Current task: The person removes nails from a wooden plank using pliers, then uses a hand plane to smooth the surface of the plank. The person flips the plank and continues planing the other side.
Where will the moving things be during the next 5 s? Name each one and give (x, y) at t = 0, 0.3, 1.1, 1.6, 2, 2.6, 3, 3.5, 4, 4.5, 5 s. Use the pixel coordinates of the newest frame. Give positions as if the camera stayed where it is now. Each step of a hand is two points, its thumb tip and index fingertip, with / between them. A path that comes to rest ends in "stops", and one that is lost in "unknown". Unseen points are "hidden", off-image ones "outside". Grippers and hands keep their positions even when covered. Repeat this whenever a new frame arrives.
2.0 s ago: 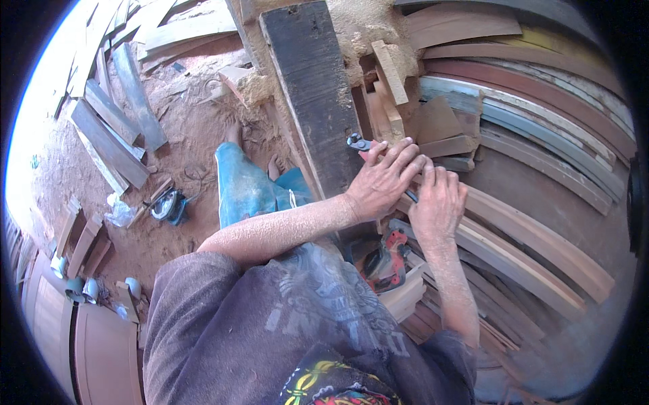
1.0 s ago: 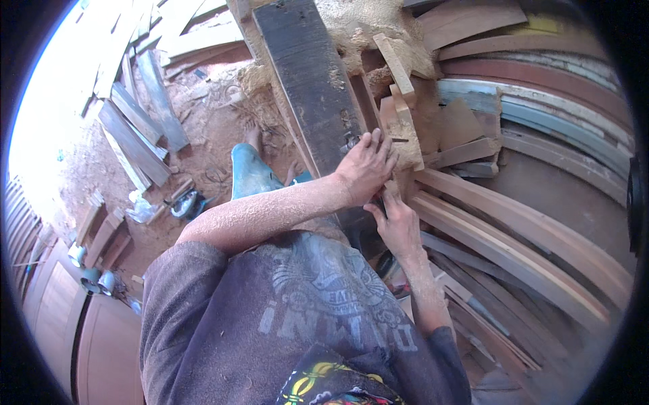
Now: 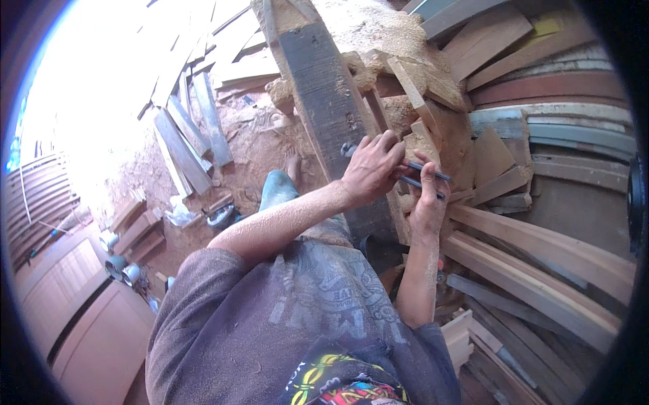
red-handled pliers: (398, 168) (408, 141) (394, 107) (379, 73) (385, 76) (394, 79) (415, 119) (409, 112) (403, 118) (403, 159) (396, 162)
left hand: (400, 170)/(399, 154) (410, 147)/(407, 126) (400, 115)/(389, 89) (396, 82)/(376, 65) (388, 68)/(372, 47) (403, 94)/(392, 70) (418, 130)/(423, 84) (417, 129)/(422, 81) (415, 135)/(418, 109) (416, 168)/(418, 155) (406, 174)/(413, 159)
right hand: (432, 162)/(417, 152) (444, 141)/(434, 123) (417, 85)/(401, 75) (391, 23)/(385, 44) (369, 13)/(367, 32) (417, 40)/(408, 44) (463, 96)/(467, 86) (440, 71)/(466, 73) (404, 112)/(433, 79) (434, 179)/(434, 166) (423, 184)/(426, 167)

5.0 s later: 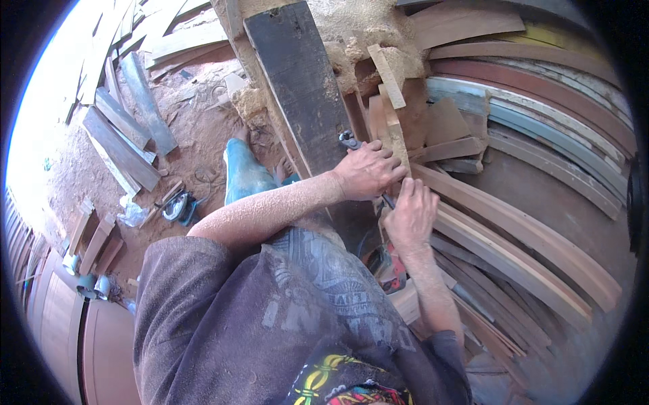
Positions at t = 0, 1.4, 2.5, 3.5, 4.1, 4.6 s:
red-handled pliers: (377, 174) (392, 166) (383, 167) (365, 193) (361, 188) (357, 181)
left hand: (386, 185)/(394, 172) (371, 177)/(392, 151) (326, 64)/(317, 37) (315, 72)/(309, 48) (316, 33)/(290, 7) (309, 31)/(287, 4)
right hand: (403, 198)/(408, 184) (412, 179)/(416, 150) (423, 194)/(410, 159) (382, 222)/(393, 201) (377, 224)/(391, 205) (377, 209)/(385, 192)

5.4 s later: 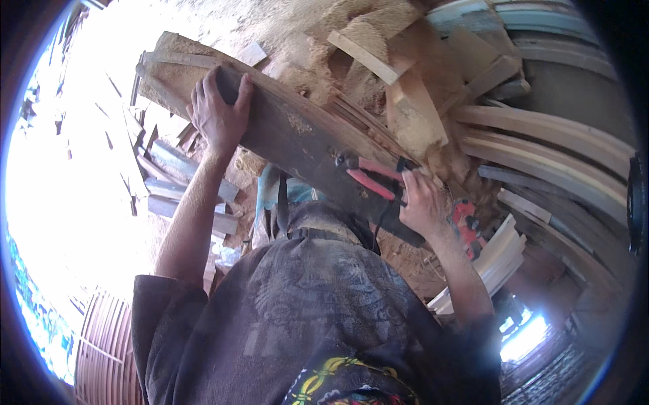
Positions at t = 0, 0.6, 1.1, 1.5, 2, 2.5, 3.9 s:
red-handled pliers: (375, 176) (384, 175) (391, 180) (388, 201) (389, 185) (392, 185) (416, 182)
left hand: (250, 78)/(214, 68) (261, 69)/(225, 58) (262, 76)/(226, 64) (256, 84)/(222, 73) (258, 74)/(223, 66) (263, 72)/(227, 63) (263, 70)/(229, 62)
right hand: (408, 195)/(406, 177) (426, 202)/(423, 166) (414, 211)/(429, 191) (415, 222)/(417, 204) (405, 207)/(412, 189) (401, 209)/(414, 197) (438, 211)/(435, 177)

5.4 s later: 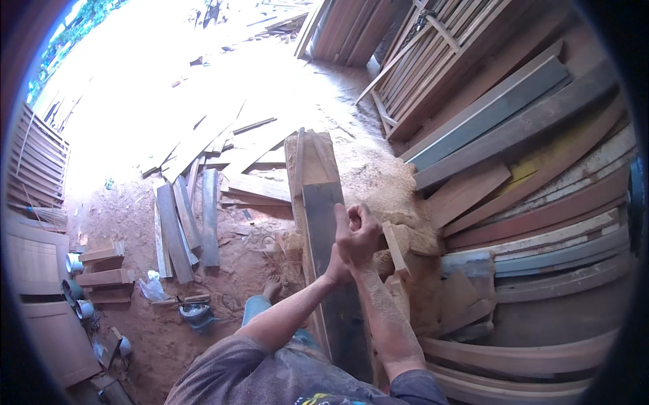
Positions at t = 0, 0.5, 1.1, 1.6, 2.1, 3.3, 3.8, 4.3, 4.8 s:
red-handled pliers: hidden hidden (380, 267) (387, 267) (384, 273) (379, 258) (376, 268) (392, 268) (422, 323)
left hand: (364, 250)/(362, 234) (363, 233)/(356, 216) (373, 326)/(390, 297) (366, 319)/(373, 306) (366, 318)/(372, 305) (362, 319)/(370, 307) (363, 320)/(371, 308) (362, 319)/(369, 308) (368, 319)/(376, 305)
right hand: (335, 205)/(343, 218) (327, 199)/(341, 195) (412, 256)/(416, 234) (419, 256)/(426, 234) (408, 265)/(418, 241) (418, 216)/(404, 224) (418, 238)/(397, 242) (453, 235)/(432, 243) (482, 330)/(468, 321)

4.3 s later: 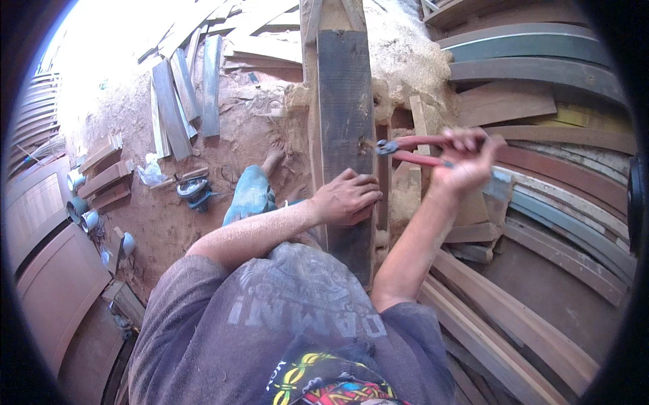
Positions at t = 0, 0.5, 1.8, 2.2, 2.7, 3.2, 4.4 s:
red-handled pliers: (418, 150) (438, 229) (392, 199) (388, 206) (384, 250) (352, 253) (350, 258)
left hand: (369, 205)/(380, 194) (377, 208)/(390, 192) (193, 258)/(194, 255) (158, 302)/(162, 303) (210, 230)/(213, 227) (240, 207)/(244, 199) (274, 393)/(289, 382)
right hand: (501, 136)/(474, 135) (496, 265)/(487, 248) (417, 172)/(410, 147) (394, 174)/(392, 154) (418, 280)/(413, 265) (350, 278)/(344, 272) (343, 272)/(336, 281)

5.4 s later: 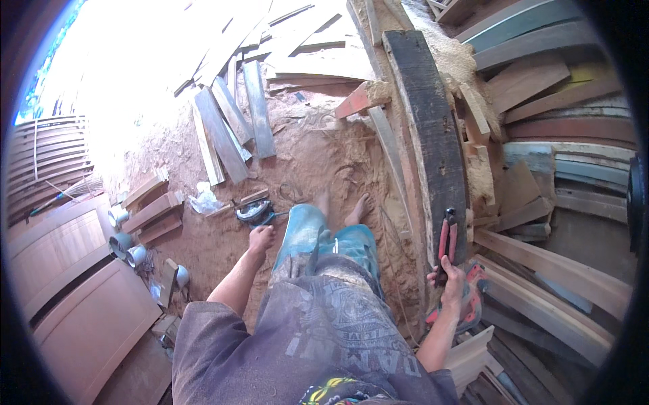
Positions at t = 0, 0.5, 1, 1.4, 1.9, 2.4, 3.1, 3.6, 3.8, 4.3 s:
red-handled pliers: (447, 242) (450, 246) (425, 231) (458, 308) (416, 365) (427, 376) (444, 384) (460, 391) stops
left hand: (274, 226)/(274, 229) (281, 227)/(282, 229) (284, 201)/(286, 195) (425, 252)/(429, 226) outside outside outside outside outside outside
right hand: (447, 254)/(438, 267) (447, 256)/(439, 268) (424, 257)/(415, 259) (448, 329)/(435, 326) (417, 364)/(410, 364) (448, 378)/(452, 376) outside outside outside outside

